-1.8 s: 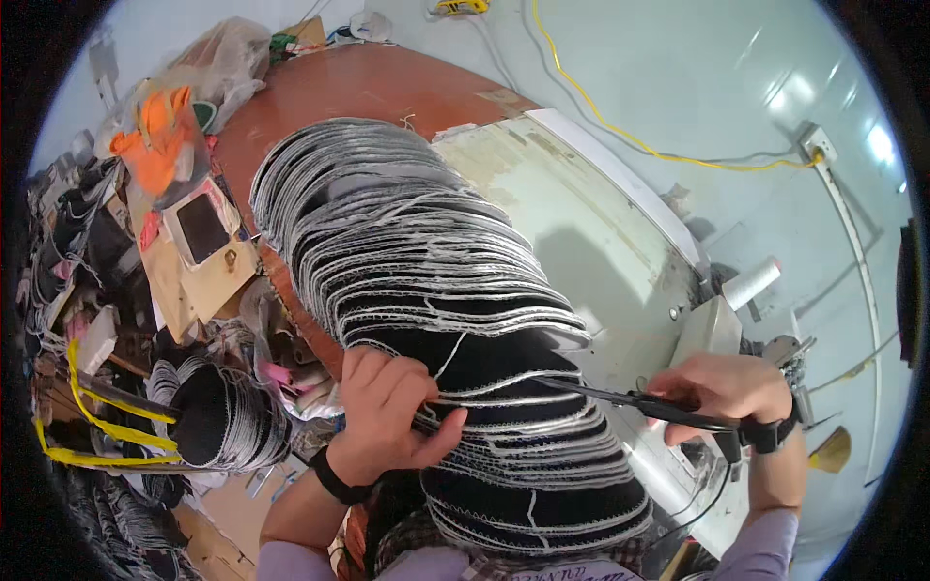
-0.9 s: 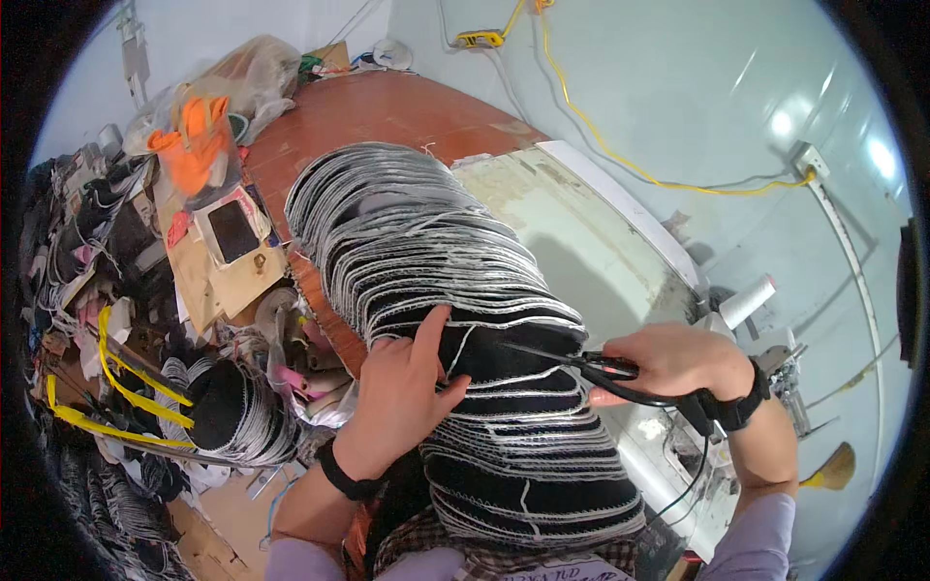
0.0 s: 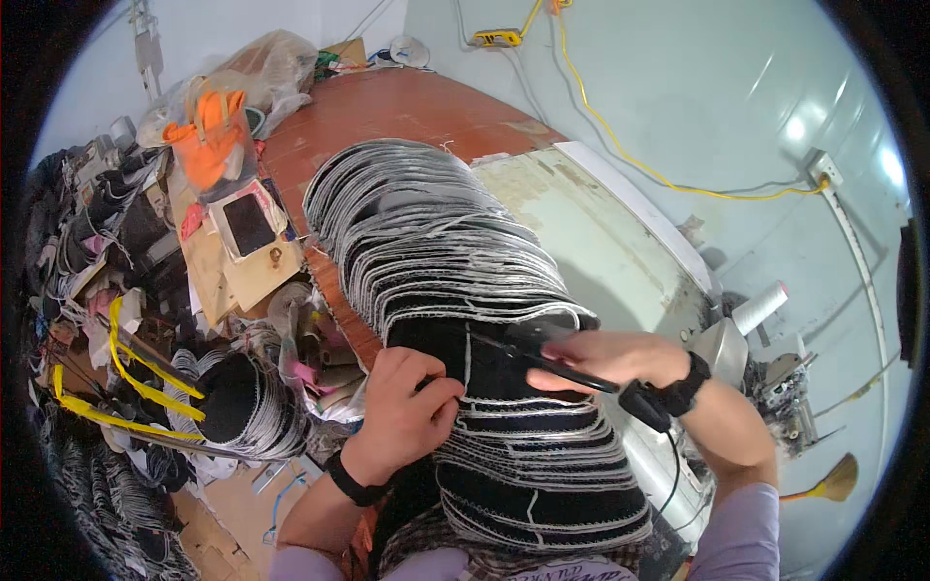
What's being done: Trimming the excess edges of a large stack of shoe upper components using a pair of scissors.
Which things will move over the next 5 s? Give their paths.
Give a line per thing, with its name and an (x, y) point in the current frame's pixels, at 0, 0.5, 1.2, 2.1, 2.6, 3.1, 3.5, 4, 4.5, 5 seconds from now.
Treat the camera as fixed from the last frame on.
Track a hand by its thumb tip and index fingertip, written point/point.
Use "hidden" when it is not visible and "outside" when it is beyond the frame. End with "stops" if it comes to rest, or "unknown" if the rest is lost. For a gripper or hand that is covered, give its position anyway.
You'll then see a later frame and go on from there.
black scissors: (532, 349) (529, 360) (564, 378) (550, 368) (505, 339) (615, 379) (564, 349) (613, 384) (576, 363) (536, 334)
left hand: (445, 398)/(455, 393) (456, 368)/(472, 331) (456, 355)/(471, 334) (440, 383)/(438, 376) (438, 363)/(452, 312) (440, 367)/(443, 358) (435, 369)/(432, 357) (436, 374)/(433, 362) (445, 366)/(450, 346) (448, 370)/(440, 362)
right hand: (523, 381)/(567, 383) (517, 390)/(553, 375) (559, 416)/(588, 395) (542, 396)/(568, 377) (485, 358)/(521, 356) (619, 414)/(635, 398) (555, 376)/(577, 361) (622, 416)/(636, 410) (575, 394)/(597, 377) (512, 344)/(540, 349)

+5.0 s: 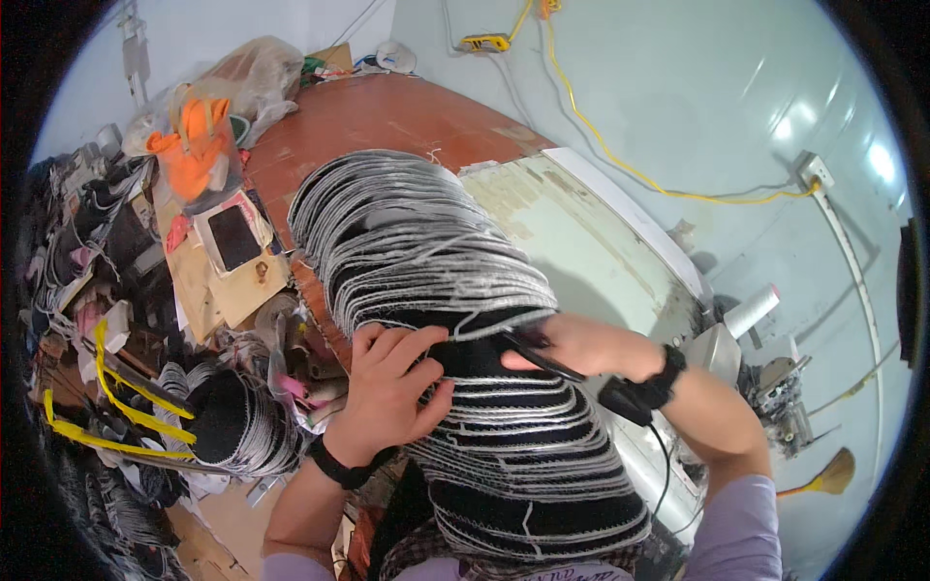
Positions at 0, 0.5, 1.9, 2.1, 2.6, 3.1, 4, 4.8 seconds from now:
black scissors: (529, 347) (532, 343) (569, 360) (617, 373) (615, 341) (579, 349) (585, 361) (527, 332)
left hand: (441, 387)/(432, 380) (452, 380)/(457, 324) (448, 366)/(445, 306) (446, 361)/(430, 307) (440, 360)/(452, 309) (447, 356)/(468, 304) (425, 352)/(431, 326) (428, 353)/(405, 348)
right hand: (505, 359)/(532, 361) (514, 358)/(550, 371) (564, 390)/(594, 376) (620, 414)/(642, 382) (642, 391)/(658, 353) (602, 390)/(617, 358) (599, 408)/(615, 373) (514, 351)/(560, 374)

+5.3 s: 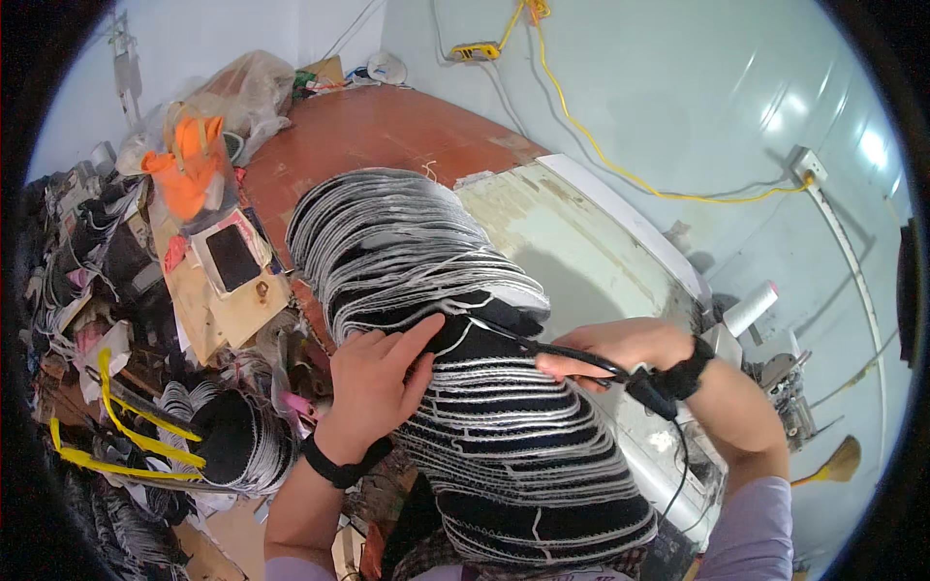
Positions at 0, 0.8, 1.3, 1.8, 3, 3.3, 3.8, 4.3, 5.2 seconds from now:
black scissors: (549, 350) (534, 347) (574, 359) (602, 358) (574, 364) (515, 337) (599, 373) (558, 338) (556, 362)
left hand: (425, 359)/(435, 320) (426, 364)/(436, 309) (438, 370)/(420, 369) (433, 365)/(417, 368) (434, 375)/(415, 373) (434, 376)/(414, 373) (430, 378)/(414, 367) (430, 358)/(413, 325) (418, 367)/(409, 364)
right hand: (539, 367)/(581, 385) (521, 367)/(556, 363) (569, 384)/(598, 379) (616, 391)/(635, 383) (570, 389)/(604, 386) (495, 354)/(542, 356) (612, 417)/(624, 371) (559, 373)/(585, 349) (546, 391)/(573, 372)

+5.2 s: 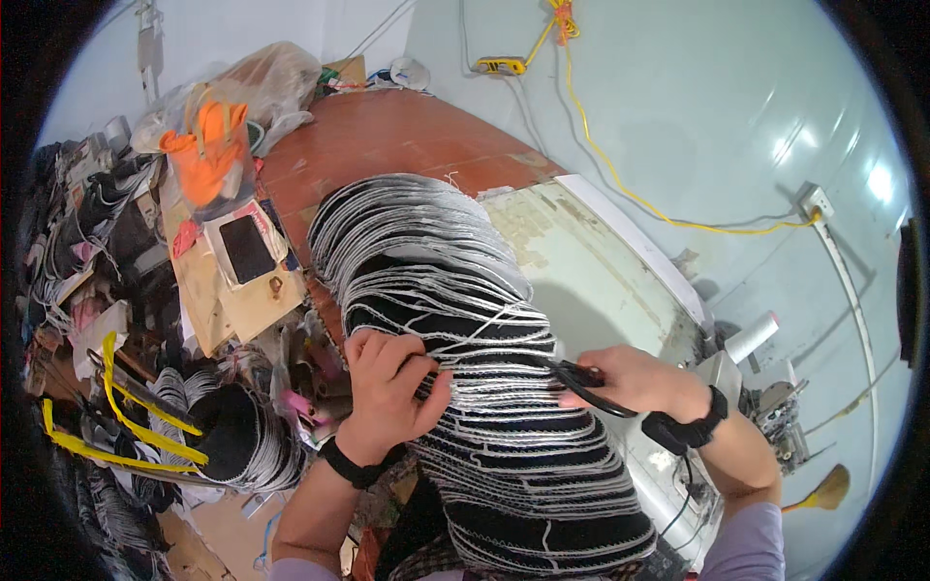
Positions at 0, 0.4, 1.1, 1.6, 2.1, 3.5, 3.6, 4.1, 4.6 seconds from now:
black scissors: (573, 379) (617, 368) (582, 363) (568, 356) (602, 365) (500, 324) (518, 344) (577, 346) (569, 349)
left hand: (440, 377)/(432, 373) (443, 380)/(426, 382) (444, 379)/(427, 385) (445, 378)/(429, 382) (419, 352)/(406, 314) (434, 372)/(428, 349) (433, 368)/(424, 321) (438, 368)/(426, 349) (435, 367)/(433, 335)
right hand: (563, 406)/(586, 390) (620, 410)/(637, 382) (583, 404)/(601, 384) (570, 401)/(583, 379) (606, 407)/(616, 382) (484, 348)/(540, 354) (495, 364)/(540, 362) (575, 380)/(613, 359) (563, 383)/(601, 362)

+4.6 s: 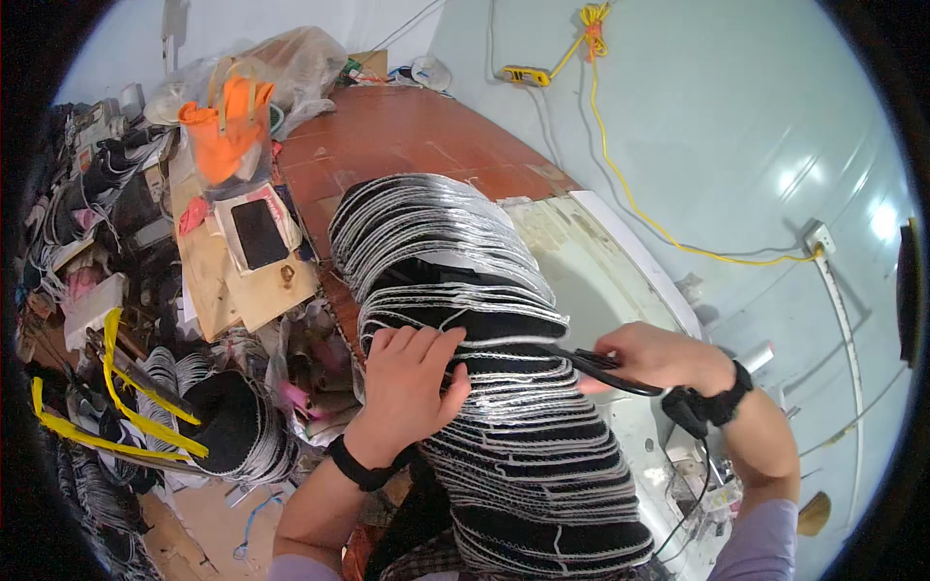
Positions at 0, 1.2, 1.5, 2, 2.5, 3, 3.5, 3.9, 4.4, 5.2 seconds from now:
black scissors: (587, 362) (617, 363) (612, 362) (616, 356) (595, 349) (558, 333) (528, 314) (548, 336) (598, 353) (593, 334)
left hand: (457, 370)/(460, 338) (459, 375)/(459, 353) (467, 367)/(448, 347) (465, 373)/(453, 351) (473, 361)/(464, 326) (470, 368)/(450, 348) (469, 366)/(461, 335) (462, 314)/(474, 266) (421, 334)/(421, 329) (425, 347)/(437, 327)
right hand: (582, 394)/(615, 377) (625, 402)/(639, 378) (612, 387)/(644, 389) (618, 383)/(652, 377) (583, 370)/(628, 364) (538, 350)/(588, 356) (494, 322)/(548, 342) (548, 376)/(585, 358) (600, 374)/(617, 375) (593, 360)/(615, 355)

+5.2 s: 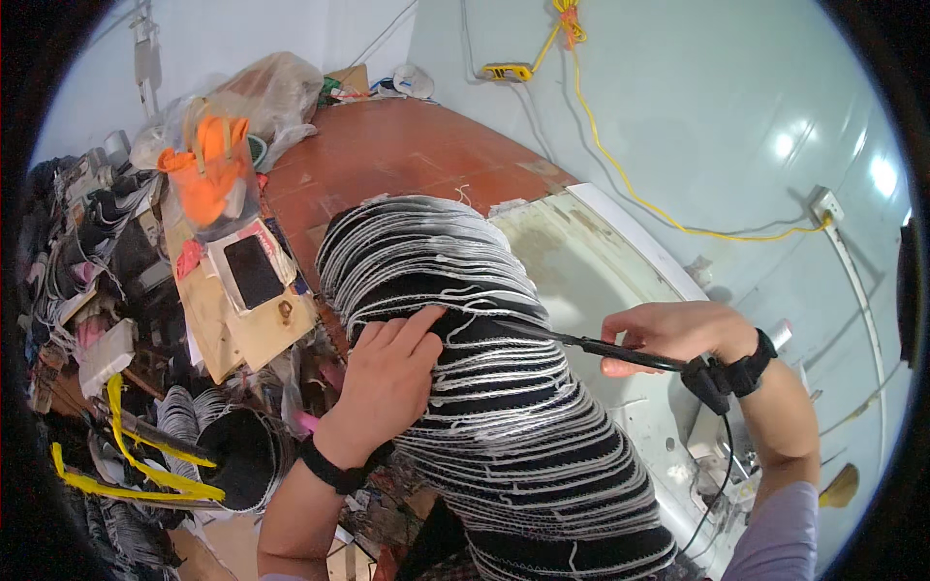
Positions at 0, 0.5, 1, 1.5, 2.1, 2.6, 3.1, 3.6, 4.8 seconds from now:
black scissors: (596, 346) (528, 332) (593, 339) (601, 331) (598, 324) (567, 331) (529, 320) (503, 309) (527, 312)
left hand: (423, 375)/(432, 355) (428, 370)/(442, 330) (428, 358)/(428, 347) (424, 371)/(426, 351) (430, 353)/(431, 340) (431, 352)/(428, 341) (428, 345)/(441, 301) (433, 351)/(427, 343) (431, 345)/(436, 307)
right hand: (597, 377)/(622, 363) (514, 353)/(549, 350) (604, 360)/(636, 363) (614, 358)/(637, 353) (601, 352)/(637, 347) (569, 361)/(595, 343) (519, 345)/(557, 333) (477, 324)/(538, 335) (508, 324)/(555, 341)

